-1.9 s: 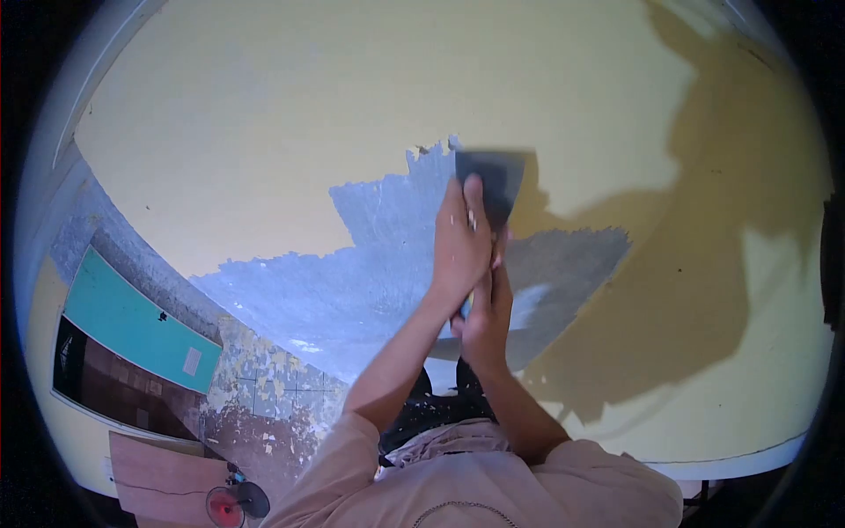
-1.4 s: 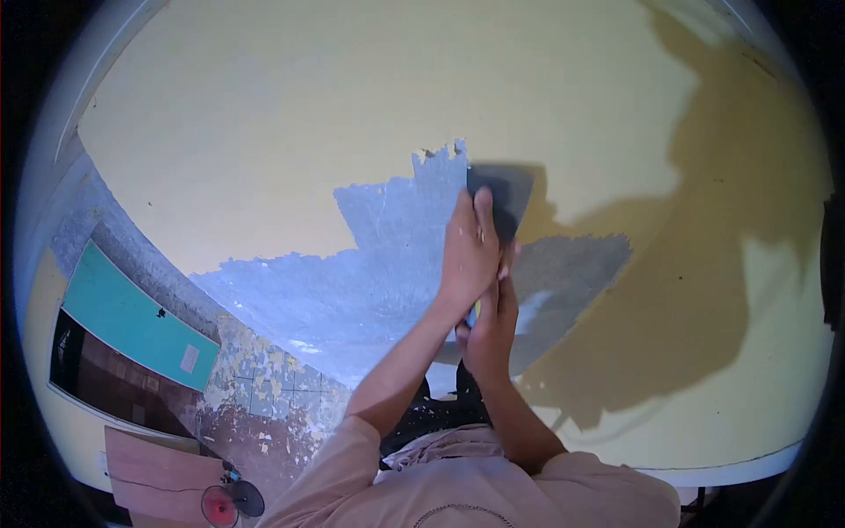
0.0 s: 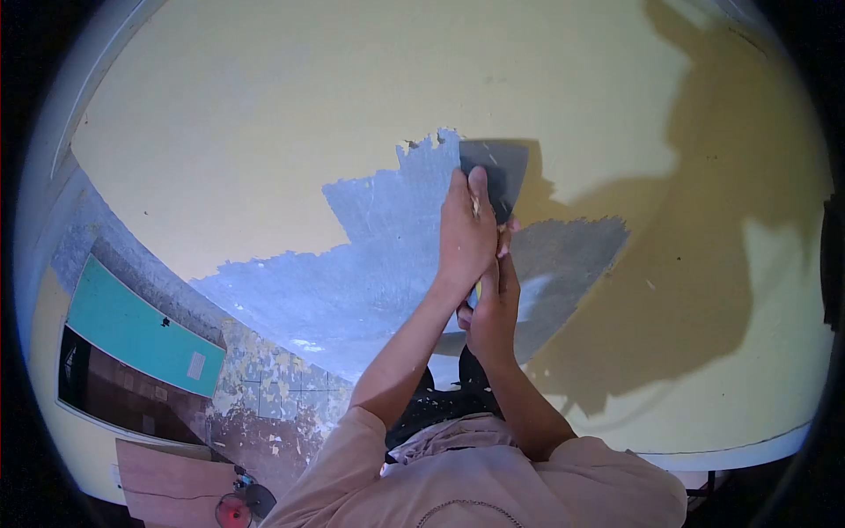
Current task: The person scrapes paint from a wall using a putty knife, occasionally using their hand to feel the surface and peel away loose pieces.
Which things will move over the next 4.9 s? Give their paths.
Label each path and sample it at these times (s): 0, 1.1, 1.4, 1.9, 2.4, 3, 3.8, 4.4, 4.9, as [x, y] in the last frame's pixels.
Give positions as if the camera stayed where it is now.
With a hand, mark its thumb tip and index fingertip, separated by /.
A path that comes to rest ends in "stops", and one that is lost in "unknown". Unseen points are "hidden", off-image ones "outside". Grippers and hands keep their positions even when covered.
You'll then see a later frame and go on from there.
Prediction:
putty knife with dark handle: [499, 210] [501, 235] [503, 226] [511, 213] [505, 228] [513, 209] [509, 239] [517, 219] [510, 233]
left hand: [478, 189]/[476, 204] [483, 204]/[488, 223] [488, 199]/[486, 217] [495, 175]/[500, 201] [488, 199]/[489, 222] [496, 184]/[497, 207] [494, 205]/[495, 220] [503, 191]/[507, 217] [497, 200]/[493, 218]
right hand: [488, 263]/[477, 249] [494, 276]/[494, 254] [491, 275]/[488, 257] [504, 258]/[492, 255] [496, 273]/[487, 267] [504, 256]/[499, 236] [503, 276]/[492, 270] [501, 271]/[497, 253] [499, 277]/[492, 270]

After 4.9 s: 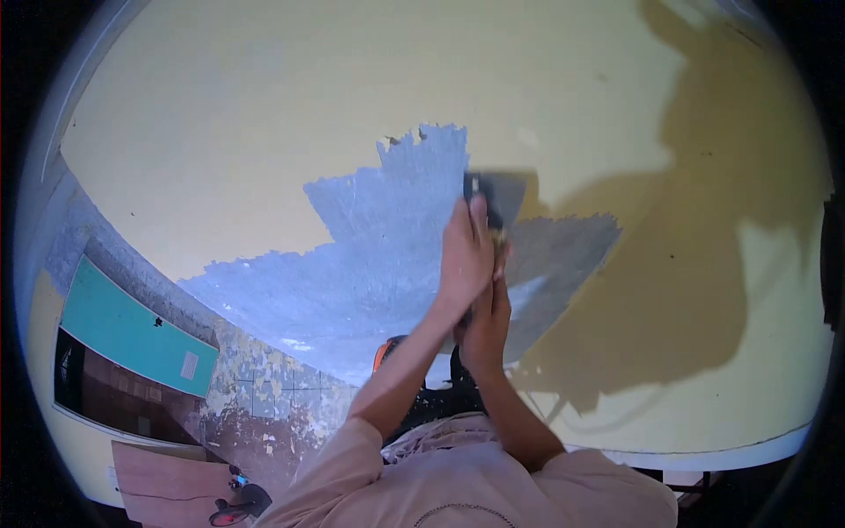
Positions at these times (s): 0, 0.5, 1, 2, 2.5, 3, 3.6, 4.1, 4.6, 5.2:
putty knife with dark handle: [496, 231] [498, 229] [478, 366] [476, 371] [507, 199] [509, 207] [470, 382] [474, 230] [421, 211] [450, 198]
left hand: [482, 198]/[478, 216] [481, 193]/[487, 215] [470, 352]/[470, 351] [409, 401]/[412, 401] [377, 408]/[382, 407] [397, 388]/[402, 389] [401, 409]/[395, 393] [412, 389]/[408, 378] [296, 238]/[284, 220] [298, 219]/[286, 191]
right hand: [485, 277]/[478, 270] [491, 271]/[484, 255] [486, 384]/[480, 383] [481, 394]/[484, 393] [538, 239]/[536, 222] [537, 248]/[538, 226] [481, 400]/[480, 396] [500, 260]/[498, 237] [458, 236]/[463, 211] [486, 218]/[490, 198]

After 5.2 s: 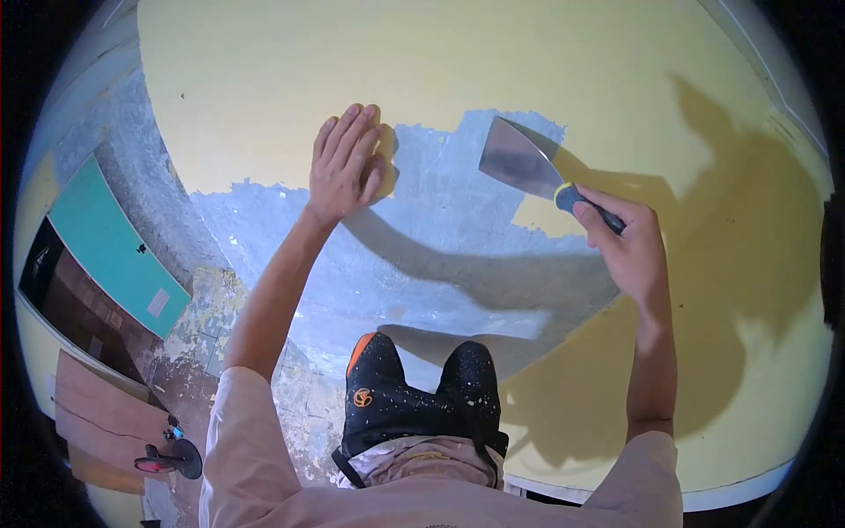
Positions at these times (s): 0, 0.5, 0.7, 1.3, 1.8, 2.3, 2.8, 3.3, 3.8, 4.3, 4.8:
putty knife with dark handle: [544, 181] [469, 166] [517, 185] [457, 170] [541, 336] [500, 363] [528, 381] [693, 212] [660, 213] [646, 207] [637, 207]
left hand: [373, 158]/[377, 124] [375, 161]/[377, 128] [367, 163]/[362, 128] [367, 168]/[362, 131] [376, 210]/[373, 174] [439, 330]/[448, 297] [512, 399]/[514, 379] [517, 162]/[534, 131] stops
right hand: [575, 205]/[574, 193] [503, 189]/[505, 173] [545, 215]/[545, 197] [490, 203]/[497, 190] [546, 365]/[544, 358] [516, 383]/[524, 366] [540, 367]/[545, 359] [740, 188]/[729, 199] [676, 199]/[687, 213] [654, 181]/[661, 195] [636, 179]/[644, 197]

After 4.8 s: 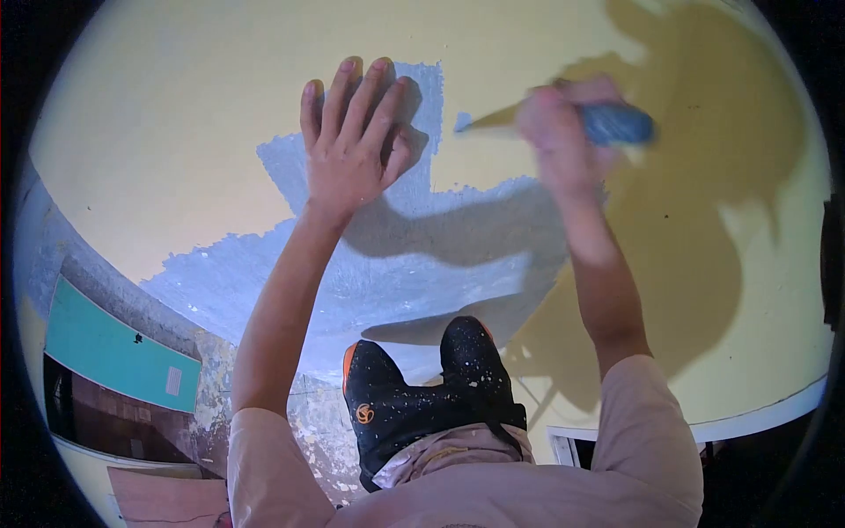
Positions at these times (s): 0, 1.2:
putty knife with dark handle: [554, 125] [599, 139]
right hand: [539, 89]/[560, 109] [618, 117]/[634, 137]

